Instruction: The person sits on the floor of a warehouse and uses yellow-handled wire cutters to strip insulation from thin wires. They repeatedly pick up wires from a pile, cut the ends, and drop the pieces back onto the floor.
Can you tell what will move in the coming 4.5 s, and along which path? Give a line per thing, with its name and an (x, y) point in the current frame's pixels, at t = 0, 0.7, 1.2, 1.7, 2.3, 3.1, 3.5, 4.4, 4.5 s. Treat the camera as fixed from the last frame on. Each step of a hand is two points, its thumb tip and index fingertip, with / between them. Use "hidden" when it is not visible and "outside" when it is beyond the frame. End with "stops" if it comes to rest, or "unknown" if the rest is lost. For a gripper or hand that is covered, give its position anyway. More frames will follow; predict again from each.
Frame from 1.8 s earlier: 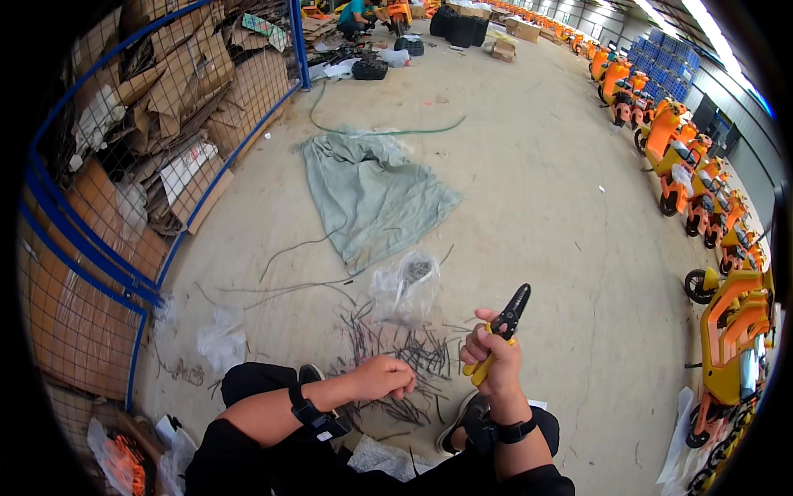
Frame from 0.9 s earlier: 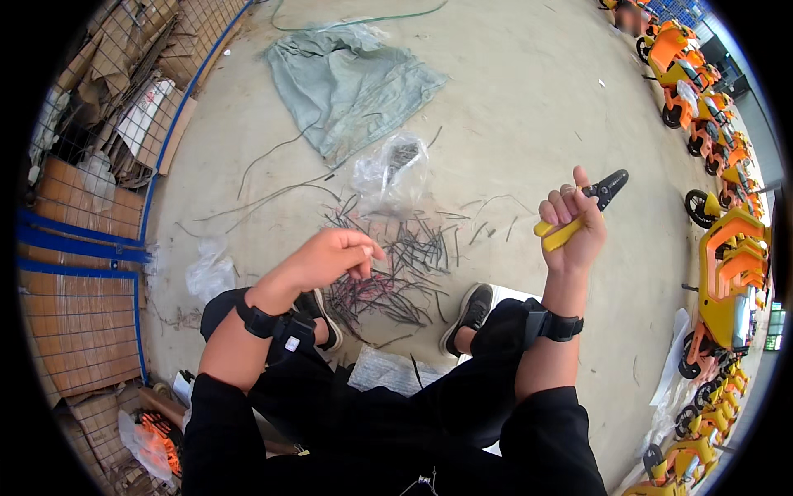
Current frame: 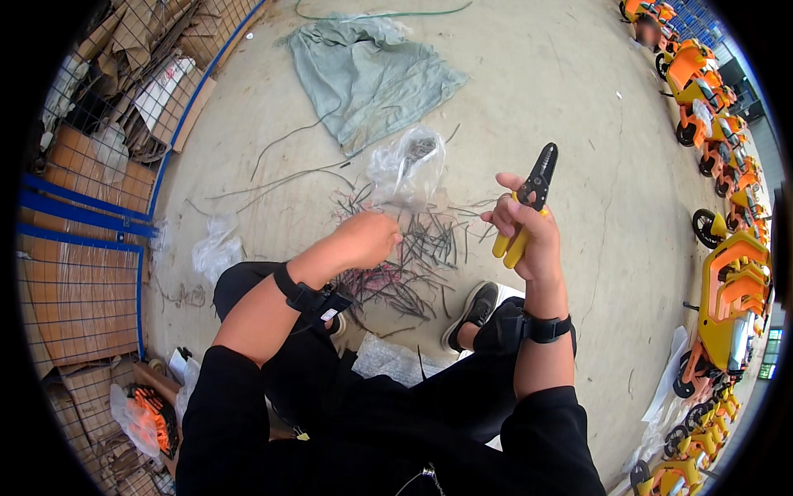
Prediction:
yellow-handled wire strippers: (529, 201) (475, 217) (498, 209) (500, 219) (548, 207) (534, 205) (481, 213) (444, 237) (440, 240)
thin red wire: (456, 218) (445, 224) (437, 207) (402, 193) (405, 190) (476, 202) (448, 216) (400, 171) (404, 188)
left hand: (398, 242)/(390, 242) (434, 234)/(440, 226) (403, 207)/(400, 206) (320, 158)/(318, 157) (287, 170)/(285, 171) (270, 158)/(266, 145) (428, 206)/(444, 218) (396, 180)/(410, 177) (399, 191)/(416, 183)
right hand: (514, 202)/(500, 178) (461, 223)/(444, 206) (481, 215)/(465, 196) (483, 219)/(471, 212) (538, 201)/(519, 190) (521, 197)/(505, 187) (463, 212)/(453, 199) (432, 235)/(422, 224) (429, 239)/(417, 227)

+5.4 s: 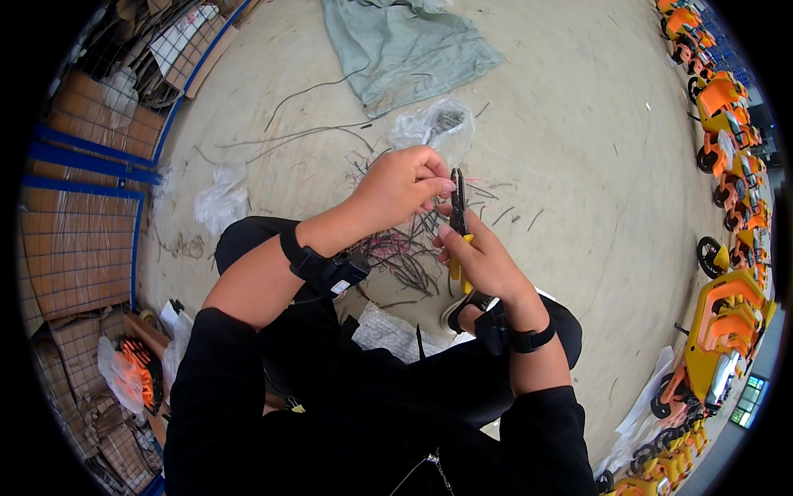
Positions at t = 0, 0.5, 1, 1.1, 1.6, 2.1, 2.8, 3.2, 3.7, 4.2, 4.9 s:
yellow-handled wire strippers: (458, 226) (459, 227) (457, 227) (456, 227) (459, 218) (463, 217) (469, 213) (468, 212) (465, 220) (492, 197) (488, 198)
thin red wire: (463, 181) (466, 185) (463, 183) (462, 183) (458, 178) (453, 176) (458, 171) (449, 174) (446, 176) (448, 170) (457, 205)
right hand: (440, 230)/(440, 216) (443, 233)/(444, 216) (442, 231)/(443, 216) (442, 232)/(443, 217) (445, 228)/(447, 218) (454, 234)/(453, 212) (455, 232)/(444, 216) (452, 229)/(448, 215) (447, 227)/(441, 217) (469, 193)/(470, 185) (462, 200)/(468, 186)

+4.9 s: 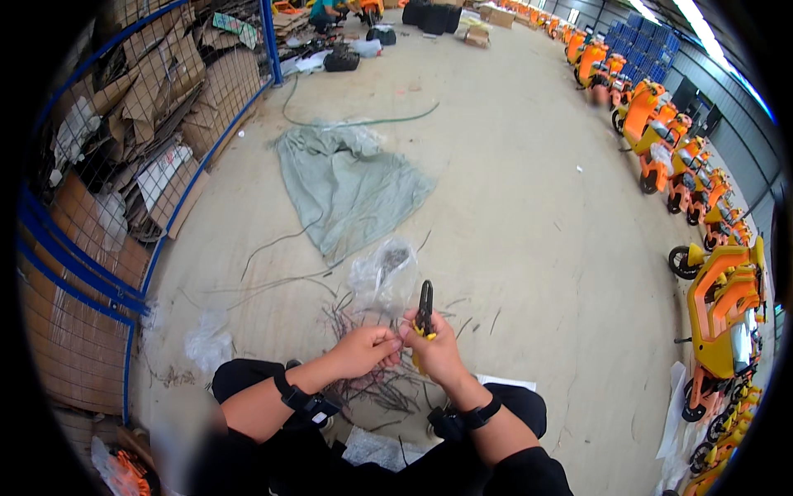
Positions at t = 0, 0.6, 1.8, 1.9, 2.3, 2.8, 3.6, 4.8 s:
yellow-handled wire strippers: (424, 322) (433, 319) (437, 331) (434, 334) (422, 339) (418, 340) (428, 329) (434, 332)
left hand: (397, 341)/(398, 350) (395, 346)/(390, 333) (390, 347)/(395, 344) (392, 351)/(398, 346) (386, 351)/(389, 343) (386, 351)/(389, 347) (386, 343)/(388, 345) (390, 345)/(397, 353)
right hand: (403, 329)/(406, 317) (416, 320)/(416, 319) (432, 337)/(417, 324) (427, 343)/(411, 329) (411, 351)/(397, 338) (405, 351)/(394, 339) (409, 344)/(402, 321) (415, 342)/(402, 324)

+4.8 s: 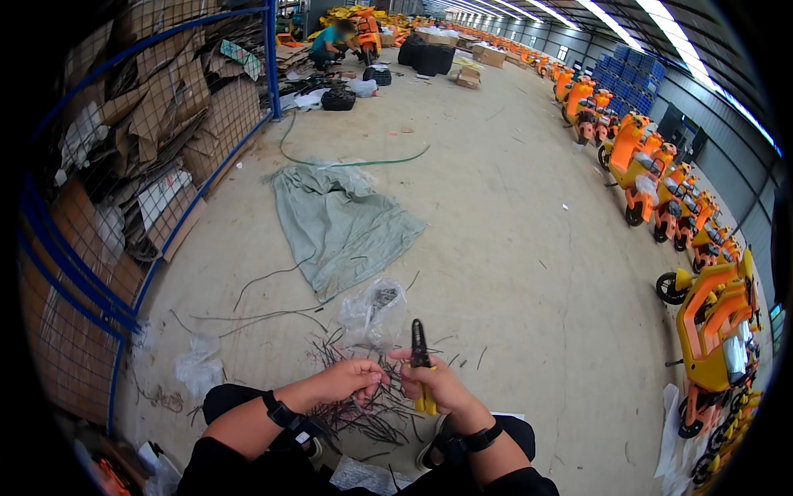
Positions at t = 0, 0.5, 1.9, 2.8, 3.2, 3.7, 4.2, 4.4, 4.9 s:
yellow-handled wire strippers: (421, 363) (480, 339) (511, 337) (414, 367) (411, 371) (417, 371) (419, 374) (421, 373) (430, 370)
thin red wire: (392, 371) (403, 349) (381, 341) (398, 377) (394, 377) (397, 372) (394, 382) stops
left hand: (380, 375)/(387, 383) (344, 357)/(350, 368) (287, 335)/(285, 335) (399, 385)/(397, 380) (392, 386)/(391, 383) (393, 388)/(394, 392) (385, 392)/(391, 397) (386, 387)/(389, 398) (375, 391)/(382, 397)
right hand: (404, 372)/(392, 356) (474, 341)/(461, 320) (510, 333)/(495, 315) (401, 375)/(405, 368) (398, 379)/(401, 374) (406, 375)/(398, 363) (408, 379)/(396, 361) (409, 379)/(398, 361) (418, 377)/(407, 358)

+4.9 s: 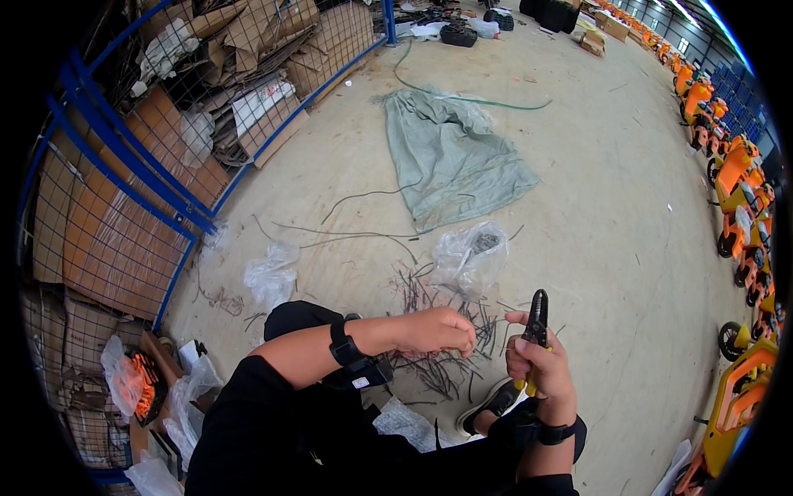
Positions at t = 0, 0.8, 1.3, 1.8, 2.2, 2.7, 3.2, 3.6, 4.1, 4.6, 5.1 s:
yellow-handled wire strippers: (533, 340) (549, 336) (524, 345) (520, 350) (510, 350) (536, 338) (562, 344) (592, 346) (623, 352) (639, 363) (652, 371)
thin red wire: (492, 343) (503, 348) (493, 355) (483, 360) (473, 354) (485, 345) (494, 349) (507, 349) (521, 351) stops
left hand: (467, 346)/(471, 354) (474, 348)/(480, 349) (472, 360)/(474, 361) (453, 358)/(458, 364) (449, 351)/(451, 355) (449, 342)/(446, 352) (438, 344)/(437, 354) (435, 341)/(430, 354) (428, 339)/(424, 352) (419, 337)/(414, 350) (409, 327)/(403, 340)
right hand: (520, 345)/(512, 319) (536, 338)/(521, 315) (508, 350)/(496, 332) (502, 357)/(491, 337) (491, 355)/(481, 336) (523, 341)/(509, 318) (553, 345)/(540, 319) (589, 343)/(576, 315) (619, 346)/(611, 317) (639, 352)/(634, 323) (655, 359)/(654, 332)

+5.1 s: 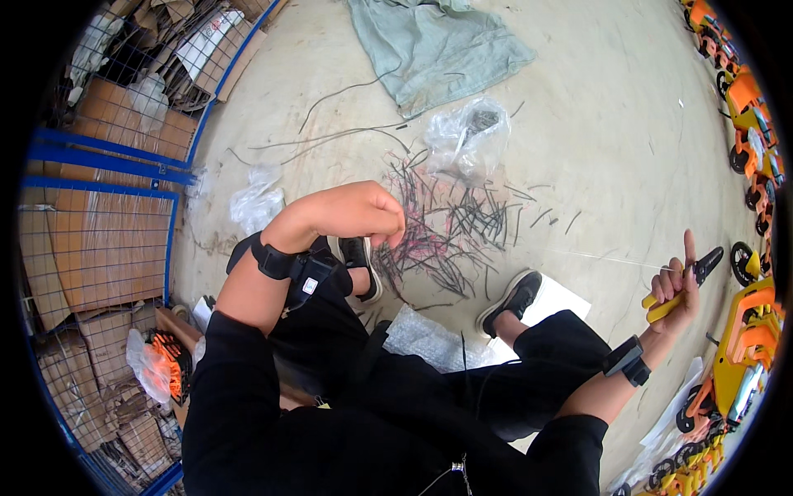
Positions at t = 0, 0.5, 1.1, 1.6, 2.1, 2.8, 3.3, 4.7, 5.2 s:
yellow-handled wire strippers: (685, 281) (677, 273) (599, 241) (541, 231) (575, 219) (538, 225) (566, 229) (501, 240) (498, 244)
thin red wire: (545, 249) (534, 212) (520, 240) (504, 224) (499, 191) (506, 224) (490, 197) (501, 206) (496, 194)
left hand: (395, 229)/(392, 246) (387, 189)/(388, 196) (446, 251)/(448, 234) (486, 228)/(492, 222) (446, 170)/(447, 168) (484, 238)/(499, 212) (439, 182)/(436, 183) (488, 209)/(485, 207) (485, 197)/(481, 198)
right hand: (690, 268)/(686, 234) (680, 257)/(676, 232) (588, 236)/(574, 215) (523, 234)/(508, 216) (567, 214)/(546, 191) (522, 227)/(504, 210) (555, 227)/(532, 210) (492, 236)/(472, 220) (484, 243)/(470, 230)

